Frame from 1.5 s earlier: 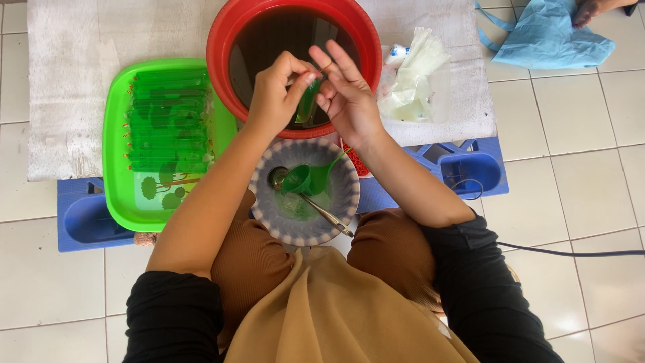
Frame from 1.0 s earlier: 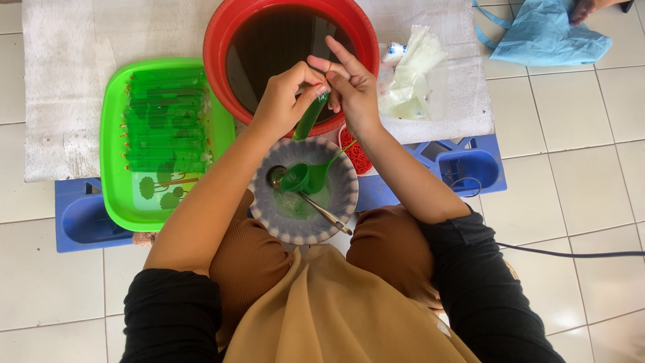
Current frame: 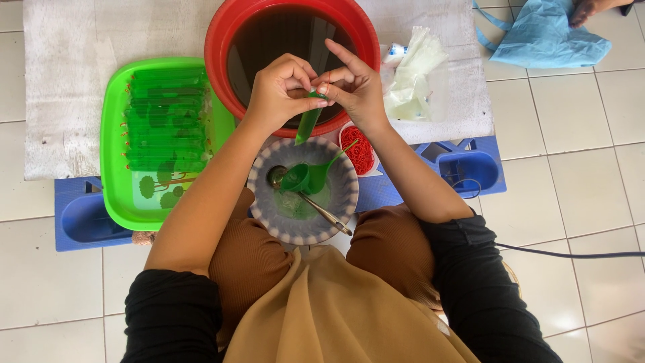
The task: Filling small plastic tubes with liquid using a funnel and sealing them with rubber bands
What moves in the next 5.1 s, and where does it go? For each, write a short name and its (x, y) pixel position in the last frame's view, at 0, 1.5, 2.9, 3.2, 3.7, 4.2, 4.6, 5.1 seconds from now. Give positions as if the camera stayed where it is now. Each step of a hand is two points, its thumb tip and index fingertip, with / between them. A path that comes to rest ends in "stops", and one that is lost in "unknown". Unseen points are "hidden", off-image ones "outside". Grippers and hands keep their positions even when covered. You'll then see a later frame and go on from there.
red rubber band: hidden (301, 102) (310, 92) (316, 95) (312, 94) (310, 98) (309, 89) (312, 88)
left hand: (325, 103)/(309, 92) (283, 101)/(277, 97) (312, 77)/(321, 73) (316, 81)/(325, 73) (313, 76)/(320, 64) (315, 78)/(320, 67) (308, 68)/(317, 73) (312, 70)/(319, 75)
right hand: (321, 88)/(328, 43) (306, 106)/(318, 86) (315, 88)/(339, 87) (318, 91)/(340, 87) (317, 90)/(341, 86) (314, 97)/(337, 94) (315, 90)/(318, 81) (315, 95)/(328, 88)

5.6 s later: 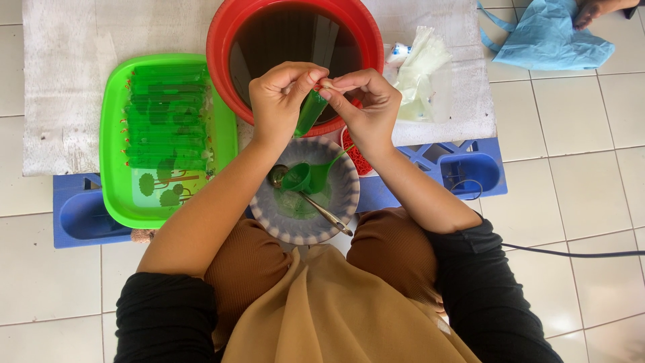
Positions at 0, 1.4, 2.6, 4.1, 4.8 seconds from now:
green liquid-filled plastic tube: (309, 113) (312, 137) (321, 108) (327, 102) (310, 129)
red rubber band: (319, 87) hidden (327, 81) (336, 93) hidden
left hand: (319, 72)/(325, 74) (319, 111)/(318, 111) (324, 75)/(322, 77) (340, 100)/(338, 90) (339, 104)/(304, 78)
right hand: (322, 92)/(335, 85) (318, 105)/(306, 100) (340, 75)/(339, 77) (341, 69)/(352, 43) (330, 81)/(350, 35)

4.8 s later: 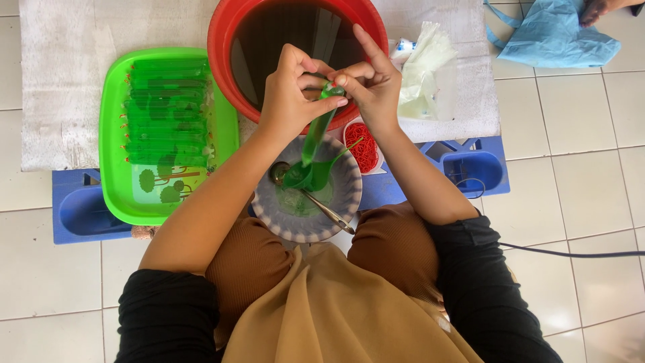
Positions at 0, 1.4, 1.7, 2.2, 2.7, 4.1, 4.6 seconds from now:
green liquid-filled plastic tube: (319, 126) (168, 164) (166, 163) (168, 169) stops
left hand: (347, 100)/(312, 73) (134, 154)/(129, 156) (137, 169)/(129, 164) (159, 155)/(154, 148) (293, 126)/(297, 125) (407, 120)/(398, 97) (394, 101)/(398, 96)
right hand: (337, 77)/(359, 29) (209, 174)/(199, 159) (204, 174)/(196, 162) (232, 170)/(227, 167) (365, 118)/(359, 117) (396, 105)/(399, 100) (411, 105)/(404, 108)

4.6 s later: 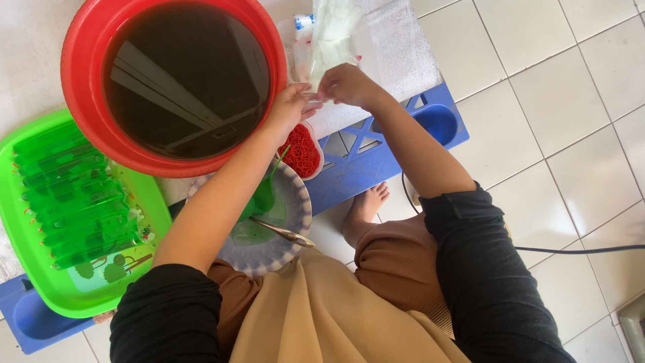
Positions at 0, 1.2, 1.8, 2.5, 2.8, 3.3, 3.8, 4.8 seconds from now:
clear plastic tube: (312, 97) (298, 184) (212, 165) (192, 197) (181, 199) (198, 227) (197, 232) (205, 221)
green plastic funnel: (244, 201) (244, 201) (244, 201) (237, 205) (231, 209) (194, 205) (197, 201) (187, 194)
left hand: (307, 95)/(312, 85) (307, 169)/(292, 146) (211, 166)/(213, 167) (183, 198)/(197, 196) (167, 204)/(186, 200) (187, 234)/(200, 220) (187, 232)/(204, 224) (211, 212)/(214, 198)
right hand: (325, 94)/(320, 99) (300, 93)/(297, 75) (258, 168)/(251, 165) (258, 202)/(251, 201) (256, 196)/(245, 196) (232, 195)/(226, 198) (239, 193)/(230, 198) (228, 182)/(191, 196)

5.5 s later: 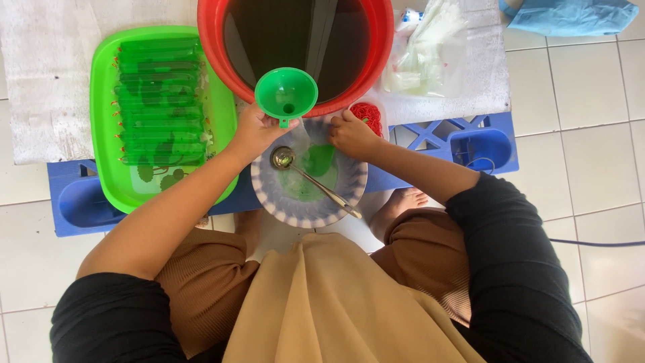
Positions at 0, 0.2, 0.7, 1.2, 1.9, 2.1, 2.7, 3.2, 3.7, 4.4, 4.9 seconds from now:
clear plastic tube: (294, 131) (293, 125) (290, 112) (295, 110) (296, 117) (297, 118) (300, 126) stops
green plastic funnel: (286, 95) (289, 96) (280, 70) (285, 67) (295, 73) (294, 79) stops
green plastic ladle: (322, 155) (348, 149) (342, 84) (330, 69) (324, 37) (313, 54) (336, 50) (334, 79) (335, 31) (320, 40) (338, 73)
left hand: (297, 119)/(293, 107) (293, 116)/(288, 105) (288, 98)/(282, 99) (295, 96)/(294, 91) (300, 102)/(299, 96) (300, 105)/(299, 95) (299, 108)/(298, 97) stops
right hand: (336, 135)/(337, 140) (360, 132)/(358, 136) (378, 82)/(368, 78) (366, 63)/(353, 63) (367, 41)/(357, 33) (362, 53)/(348, 45) (377, 58)/(363, 50) (370, 76)/(355, 72) (380, 40)/(368, 29) (384, 39)/(362, 39) (376, 65)/(361, 67)

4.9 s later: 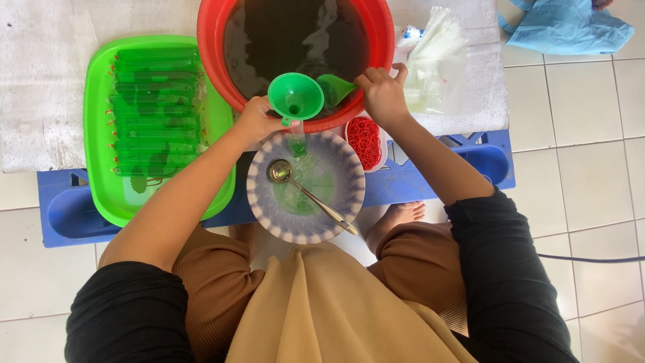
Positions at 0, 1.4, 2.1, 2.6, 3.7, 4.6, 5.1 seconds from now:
green plastic ladle: (338, 88) (312, 73) (335, 90) (330, 72) (320, 58) (334, 87) (336, 55)
right hand: (375, 82)/(360, 83) (368, 68)/(350, 69) (363, 86)/(358, 89) (369, 81)/(358, 73) (372, 65)/(358, 61) (366, 89)/(358, 86) (380, 67)/(369, 56)

